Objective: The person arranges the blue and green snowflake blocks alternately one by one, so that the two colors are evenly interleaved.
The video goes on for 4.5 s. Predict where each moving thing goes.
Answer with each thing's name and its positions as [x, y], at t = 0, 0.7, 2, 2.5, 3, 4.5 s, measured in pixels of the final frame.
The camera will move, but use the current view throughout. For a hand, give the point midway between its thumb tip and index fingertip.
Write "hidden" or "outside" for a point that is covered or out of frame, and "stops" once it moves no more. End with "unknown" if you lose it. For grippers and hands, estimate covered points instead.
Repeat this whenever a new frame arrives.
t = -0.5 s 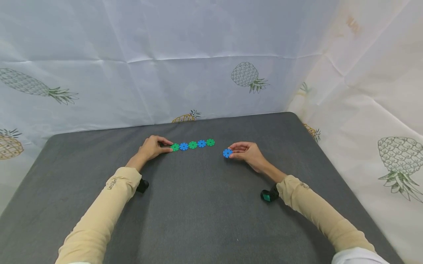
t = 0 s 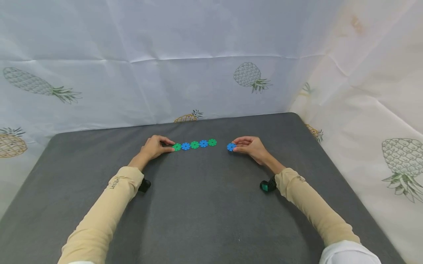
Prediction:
blue snowflake block: [231, 147] [230, 139] [221, 140] stops
right hand: [235, 147] [233, 139] [222, 140] stops

